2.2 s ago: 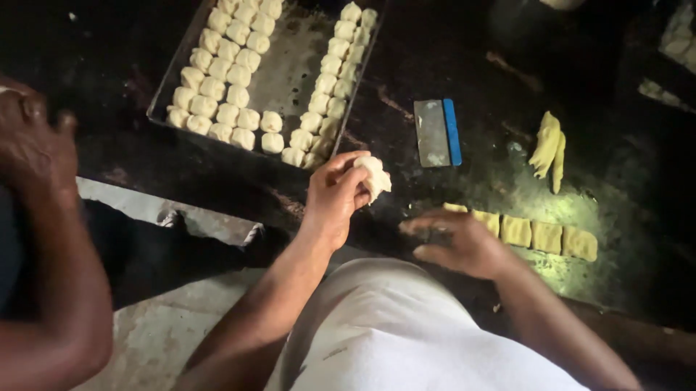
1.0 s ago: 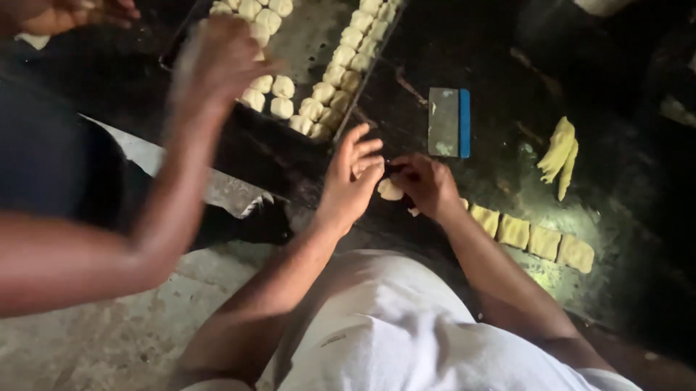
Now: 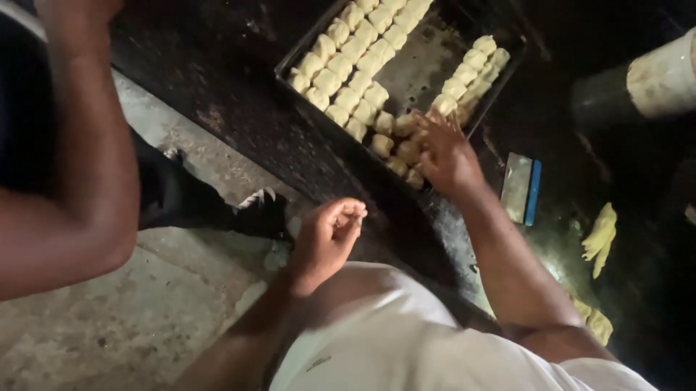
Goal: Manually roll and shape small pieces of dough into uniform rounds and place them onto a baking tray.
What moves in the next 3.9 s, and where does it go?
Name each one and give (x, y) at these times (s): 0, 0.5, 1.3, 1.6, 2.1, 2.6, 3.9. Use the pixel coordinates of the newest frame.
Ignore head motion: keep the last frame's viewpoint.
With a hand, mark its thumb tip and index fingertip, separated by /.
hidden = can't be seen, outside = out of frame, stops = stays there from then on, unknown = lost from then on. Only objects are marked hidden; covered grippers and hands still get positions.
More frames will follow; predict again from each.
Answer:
pale dough piece: (407, 125) (388, 134) (392, 123) stops
pale dough piece: (505, 275) (505, 275) (505, 275) (505, 275) (512, 270) (465, 249) (444, 240)
small dough scrap: hidden hidden (476, 272) (444, 246) (438, 237) hidden hidden
left hand: (361, 218)/(362, 209) (345, 208)/(348, 198) (443, 257)/(447, 243) (446, 252)/(451, 246) (438, 245)/(441, 229) (468, 263)/(470, 256) (443, 248)/(429, 247)
right hand: (446, 139)/(442, 135) (398, 135)/(392, 129) (484, 284)/(487, 277) (535, 263)/(537, 254) (527, 257)/(520, 253) (467, 243)/(470, 225) (497, 245)/(502, 233)

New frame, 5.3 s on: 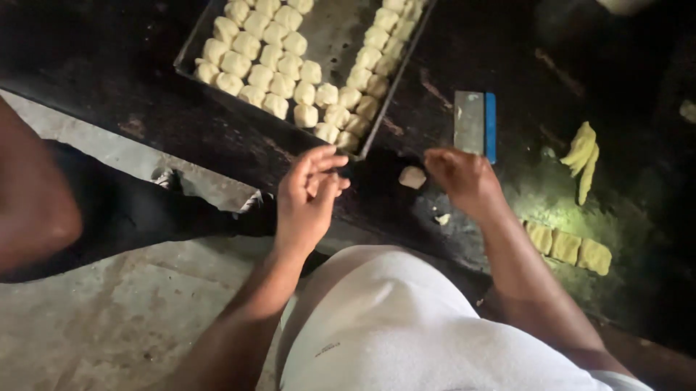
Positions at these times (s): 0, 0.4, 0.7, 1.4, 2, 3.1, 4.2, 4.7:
pale dough piece: (412, 177) (360, 82) (325, 66) stops
pale dough piece: hidden hidden hidden (457, 235) (405, 195) (470, 216) (427, 207) (346, 64)
small dough scrap: (443, 218) (443, 218) (443, 218) (443, 218) (404, 244) hidden hidden hidden
left hand: (337, 176)/(333, 148) (310, 199)/(310, 183) (310, 201)/(307, 185) (422, 233)/(423, 214) (399, 200)/(399, 189) (460, 229)/(454, 213) (354, 182)/(356, 162) (302, 191)/(306, 182)
right hand: (426, 165)/(426, 155) (370, 89)/(375, 61) (345, 70)/(346, 31) (473, 231)/(475, 224) (418, 238)/(417, 232) (465, 209)/(463, 201) (442, 204)/(441, 192) (365, 76)/(365, 63)

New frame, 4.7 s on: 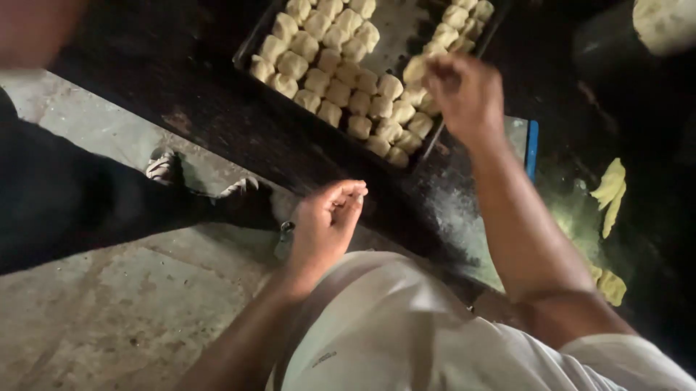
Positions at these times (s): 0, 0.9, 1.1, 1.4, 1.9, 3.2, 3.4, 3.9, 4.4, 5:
pale dough piece: (415, 71) (418, 54) (409, 45) (414, 51) (428, 63) stops
pale dough piece: (578, 249) (578, 249) (578, 249) (578, 249) (507, 241) (496, 211) (484, 218) (469, 200) (501, 215) (548, 224)
left hand: (361, 196)/(363, 186) (396, 52)/(404, 45) (389, 42)/(390, 38) (384, 23)/(387, 11) (484, 249)/(482, 223) (464, 201)/(464, 177) (461, 220)/(460, 192) (453, 205)/(455, 195) (490, 228)/(485, 218) (507, 231)/(504, 216)
right hand: (424, 83)/(425, 69) (568, 232)/(569, 219) (596, 259)/(599, 246) (589, 253)/(593, 237) (511, 258)/(515, 244) (487, 207)/(500, 201) (476, 213)/(479, 205) (586, 172)/(582, 165) (492, 209)/(493, 189) (526, 223)/(523, 205)

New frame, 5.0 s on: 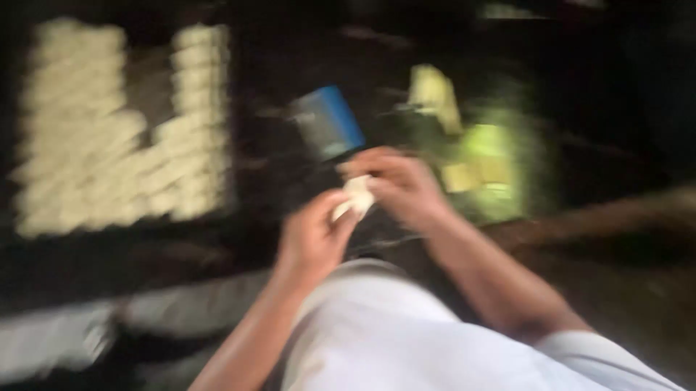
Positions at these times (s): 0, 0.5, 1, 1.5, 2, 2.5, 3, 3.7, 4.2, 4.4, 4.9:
pale dough piece: (355, 198) (362, 227) (383, 220) (353, 206) (338, 199) (327, 219) (154, 130) (165, 148) stops
pale dough piece: (461, 177) (461, 177) (461, 177) (461, 177) (461, 177) (461, 177) (461, 177) (476, 188) (391, 220) (383, 223) (387, 231)
small dough scrap: hidden (474, 196) (423, 141) stops
left hand: (356, 212)/(350, 198) (345, 233)/(338, 234) (367, 230)/(353, 209) (358, 208)/(359, 195) (318, 200)/(297, 170) (198, 257)/(192, 244) (189, 263)/(177, 250) (270, 220)/(271, 207) (396, 230)/(399, 217) (379, 218)/(382, 215) (403, 230)/(387, 219)
right hand: (369, 193)/(357, 179) (479, 197)/(458, 188) (396, 213)/(390, 206) (376, 222)/(374, 208) (353, 192)/(350, 180) (335, 205)/(332, 195) (196, 105)/(199, 94) (497, 167)/(491, 153) (408, 212)/(392, 201) (398, 226)/(394, 209) (396, 212)/(385, 197)

